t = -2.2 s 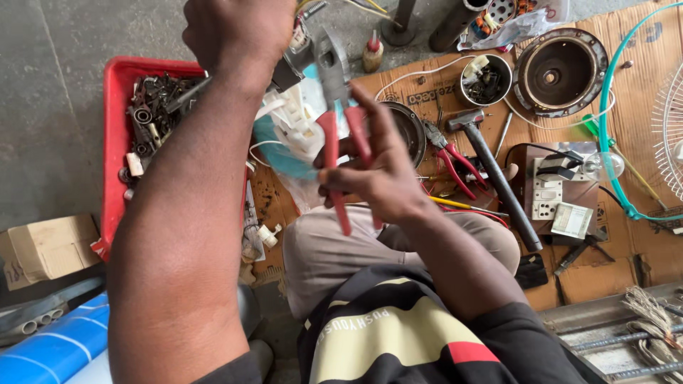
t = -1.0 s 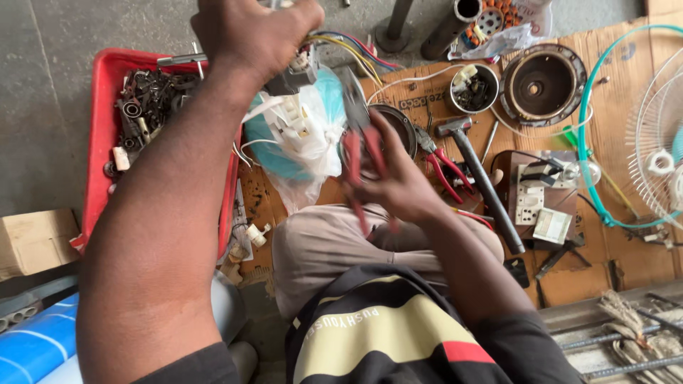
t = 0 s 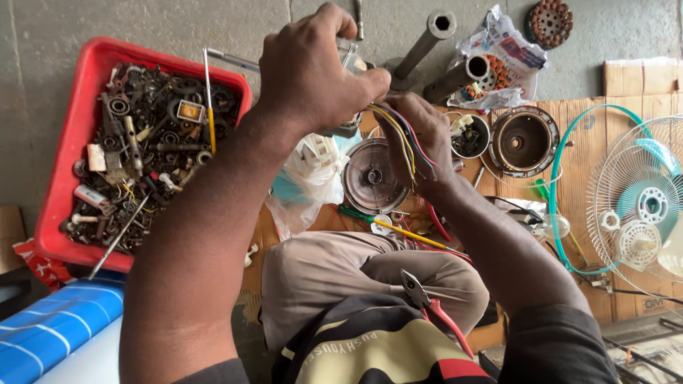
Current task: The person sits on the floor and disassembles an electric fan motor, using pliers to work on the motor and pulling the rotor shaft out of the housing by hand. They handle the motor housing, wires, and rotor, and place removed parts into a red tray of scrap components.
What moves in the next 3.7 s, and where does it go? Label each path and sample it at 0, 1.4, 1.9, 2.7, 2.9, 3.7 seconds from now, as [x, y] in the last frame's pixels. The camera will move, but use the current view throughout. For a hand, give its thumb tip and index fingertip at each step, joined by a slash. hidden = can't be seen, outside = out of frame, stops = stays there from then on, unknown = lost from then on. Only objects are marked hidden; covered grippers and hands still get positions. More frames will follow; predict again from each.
grey fan motor with shaft and colored wires: [347, 80] [343, 72] [331, 79] [285, 92] [302, 89] [340, 76]
left hand: [378, 74]/[348, 31] [217, 94]/[221, 94] [213, 99]/[211, 90] [178, 81]/[187, 90] [184, 90]/[199, 97] [225, 80]/[226, 95]
right hand: [377, 115]/[381, 111] [411, 87]/[393, 69] [381, 56]/[362, 58] [342, 80]/[339, 89] [359, 67]/[338, 79] [392, 63]/[400, 81]

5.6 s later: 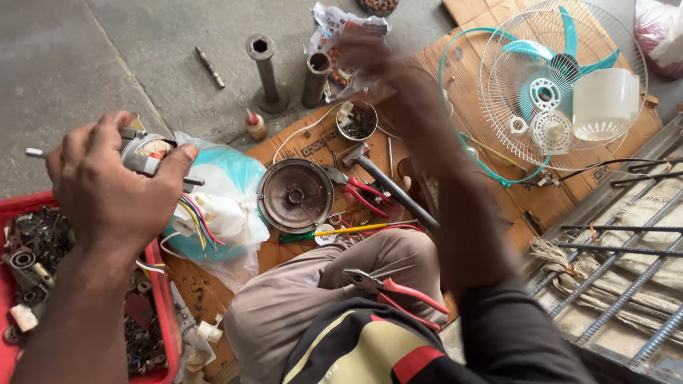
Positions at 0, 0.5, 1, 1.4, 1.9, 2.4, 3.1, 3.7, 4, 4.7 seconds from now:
large red-handled combination pliers: [386, 290] [386, 290] [386, 290] [386, 290] [384, 293] [411, 213] [236, 164] [389, 247] [409, 283] [339, 285]
grey fan motor with shaft and colored wires: [147, 156] [147, 158] [147, 162] [139, 162] [145, 158] [152, 153] [161, 161] [180, 147] [174, 136] [163, 122]
left hand: [189, 153]/[121, 118] [187, 167]/[110, 115] [193, 196]/[92, 119] [187, 166]/[97, 130] [191, 159]/[100, 142] [185, 162]/[135, 137] [187, 167]/[142, 128] [188, 93]/[123, 107] [171, 79]/[126, 104] [122, 197]/[100, 191]

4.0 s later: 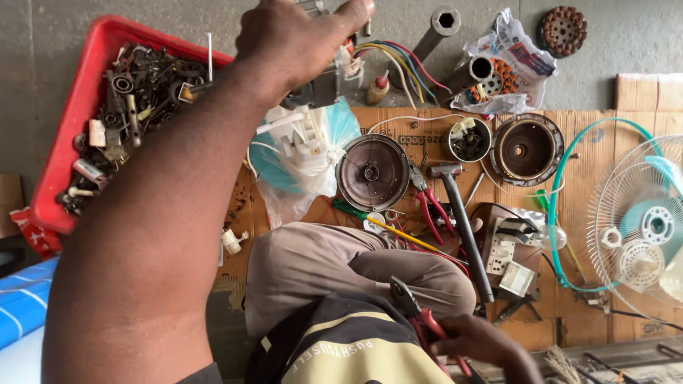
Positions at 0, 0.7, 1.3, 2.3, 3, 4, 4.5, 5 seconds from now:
large red-handled combination pliers: [422, 320] [388, 293] stops
grey fan motor with shaft and colored wires: [326, 66] [328, 48] [335, 41] [339, 45] [315, 54] [335, 46] [331, 49] [331, 60]
left hand: [370, 14]/[300, 10] [256, 96]/[239, 78] [230, 97]/[222, 85] [228, 79]/[237, 97] [198, 77]/[201, 84] [217, 76]/[229, 108] [217, 57]/[200, 48] [309, 40]/[282, 21]
right hand: [439, 346]/[433, 332] [384, 31]/[382, 2] [394, 29]/outside [401, 37]/[401, 17] [381, 52]/[399, 26] [401, 42]/[410, 21] [400, 50]/[401, 36] [397, 94]/[413, 75]

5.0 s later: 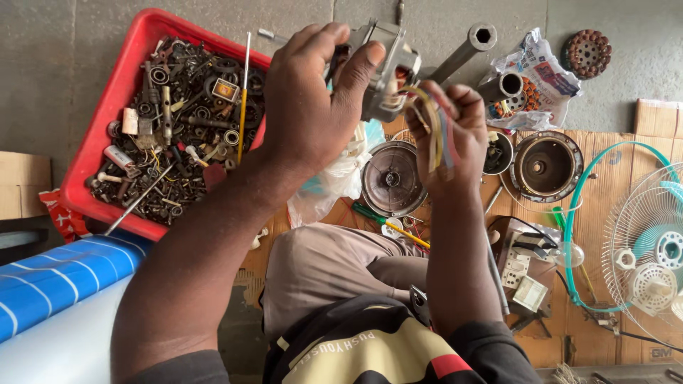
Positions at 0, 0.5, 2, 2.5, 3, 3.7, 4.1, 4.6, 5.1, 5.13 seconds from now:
large red-handled combination pliers: [420, 305] [420, 305] [420, 305] [420, 305] [420, 305] [420, 305] [420, 305] [420, 305] [429, 331] [428, 332]
grey fan motor with shaft and colored wires: [382, 73] [364, 90] [359, 82] [374, 73] [387, 59] [395, 62] [399, 62] [390, 68] [366, 76] [365, 77]
left hand: [372, 54]/[343, 34] [371, 164]/[354, 19] [358, 126]/[346, 15] [382, 114]/[337, 11] [421, 96]/[336, 22] [419, 100]/[335, 13] [415, 108]/[347, 8] [405, 112]/[342, 12] [385, 115]/[342, 25] [387, 114]/[341, 26]
right hand: [438, 108]/[454, 91] [444, 104]/[443, 70] [447, 56]/[374, 44] [467, 36]/[409, 22] [486, 92]/[496, 75] [432, 107]/[437, 104] [441, 105]/[433, 119] [453, 139]/[440, 144] [440, 377]/outside [439, 376]/outside

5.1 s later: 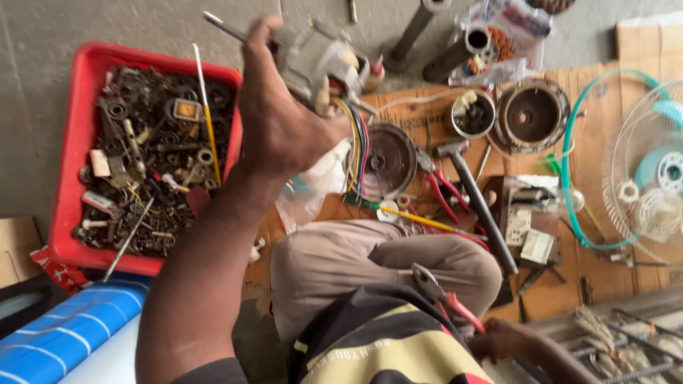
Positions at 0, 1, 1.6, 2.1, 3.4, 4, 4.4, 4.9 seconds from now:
large red-handled combination pliers: [446, 301] [452, 134] [447, 140] [453, 143] [443, 148] [448, 145] [452, 154] [432, 154]
grey fan motor with shaft and colored wires: [320, 66] [321, 72] [329, 77] [338, 77] [339, 83] [352, 70] [354, 75] [343, 71]
left hand: [353, 99]/[280, 18] [351, 92]/[289, 40] [355, 91]/[302, 53] [357, 88]/[305, 54] [359, 93]/[316, 66] [365, 89]/[317, 57] [362, 91]/[315, 53] [364, 92]/[305, 53]
right hand: [464, 341]/[469, 350] [489, 199]/[487, 174] [488, 194]/[510, 123] [517, 206]/[517, 145] [515, 200]/[517, 145] [522, 209]/[526, 147] [529, 211]/[525, 150] [514, 209]/[507, 150]

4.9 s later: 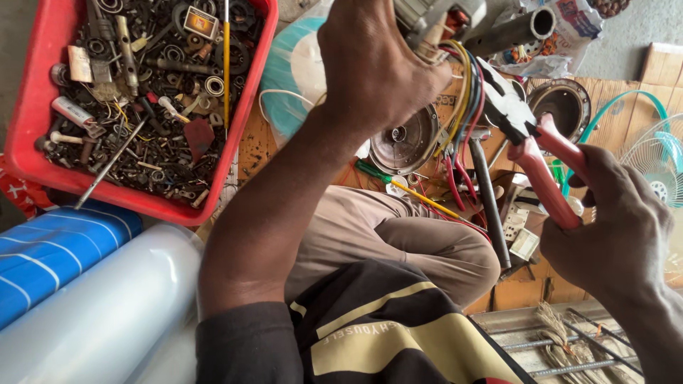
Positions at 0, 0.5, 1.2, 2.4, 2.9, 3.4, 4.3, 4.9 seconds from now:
large red-handled combination pliers: [534, 139] [526, 145] [466, 260] [459, 268] stops
grey fan motor with shaft and colored wires: [432, 19] [425, 22] [421, 15] outside outside outside [423, 21] [427, 31]
left hand: [442, 52]/outside [434, 52]/outside [435, 61]/outside [302, 63]/[294, 37] [288, 23]/[286, 29] outside/[291, 29] outside outside
right hand: [556, 210]/[569, 150] [550, 228]/[563, 166] [488, 308]/[478, 293] outside outside outside outside outside

